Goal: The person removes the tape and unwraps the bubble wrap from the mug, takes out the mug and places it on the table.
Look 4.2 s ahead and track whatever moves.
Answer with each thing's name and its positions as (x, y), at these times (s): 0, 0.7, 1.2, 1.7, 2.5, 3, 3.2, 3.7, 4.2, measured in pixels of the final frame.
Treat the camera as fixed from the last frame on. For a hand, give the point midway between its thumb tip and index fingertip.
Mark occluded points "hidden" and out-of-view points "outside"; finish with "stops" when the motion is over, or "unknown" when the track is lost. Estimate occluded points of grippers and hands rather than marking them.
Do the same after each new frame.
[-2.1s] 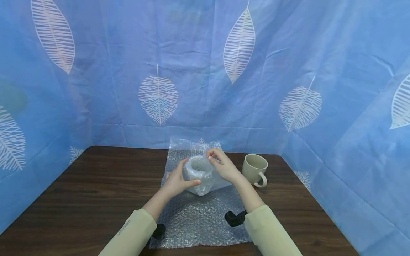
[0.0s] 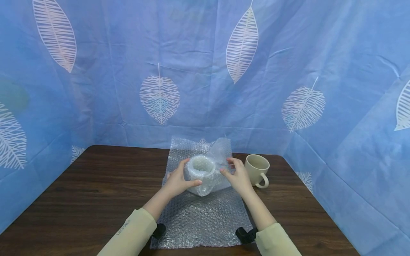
left hand: (200, 169) (200, 167) (197, 162) (195, 161) (193, 154) (183, 151) (179, 155) (176, 159) (175, 164)
right hand: (227, 164) (221, 169) stops

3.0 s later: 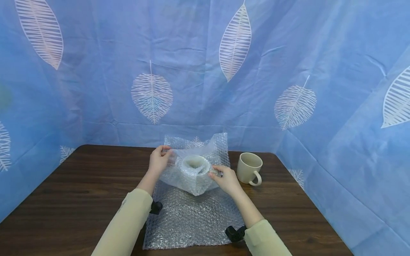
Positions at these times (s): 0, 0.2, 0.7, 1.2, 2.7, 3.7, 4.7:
left hand: (177, 150) (172, 154) (170, 158) (169, 163) (178, 158) (182, 168) (169, 185)
right hand: (215, 170) (215, 170) (215, 170) (215, 170) (215, 163) (222, 165) (236, 183)

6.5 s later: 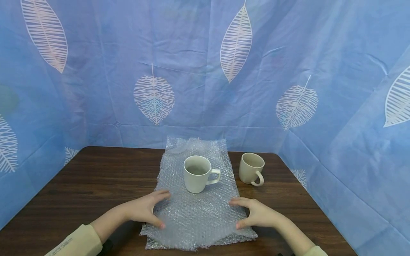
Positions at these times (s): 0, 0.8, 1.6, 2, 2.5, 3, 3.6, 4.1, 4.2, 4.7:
right hand: (237, 213) (237, 219) (236, 219) (233, 205) (230, 181) (226, 163) (223, 165) (221, 172) (221, 173) (220, 175)

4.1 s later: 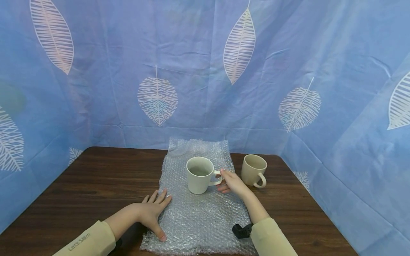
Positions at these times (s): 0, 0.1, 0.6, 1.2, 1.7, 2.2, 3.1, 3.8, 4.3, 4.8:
white ceramic mug: (200, 176) (200, 176) (200, 176) (199, 175) (202, 176) (207, 172) (227, 162) (247, 158) (261, 156) (275, 156)
right hand: (223, 173) (223, 175) (223, 177) (222, 178) (226, 178) (231, 176) (252, 168) (273, 166) (287, 166) (300, 169)

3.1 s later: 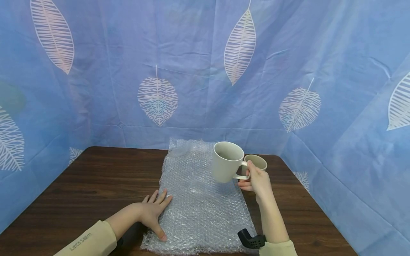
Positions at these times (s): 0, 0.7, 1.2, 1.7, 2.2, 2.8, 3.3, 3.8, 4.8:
white ceramic mug: (227, 162) (247, 158) (261, 156) (275, 157) (289, 160) (289, 167) (286, 172) (283, 175) hidden
right hand: (252, 168) (273, 166) (287, 166) (300, 169) (311, 173) (309, 181) (305, 184) (302, 187) unknown

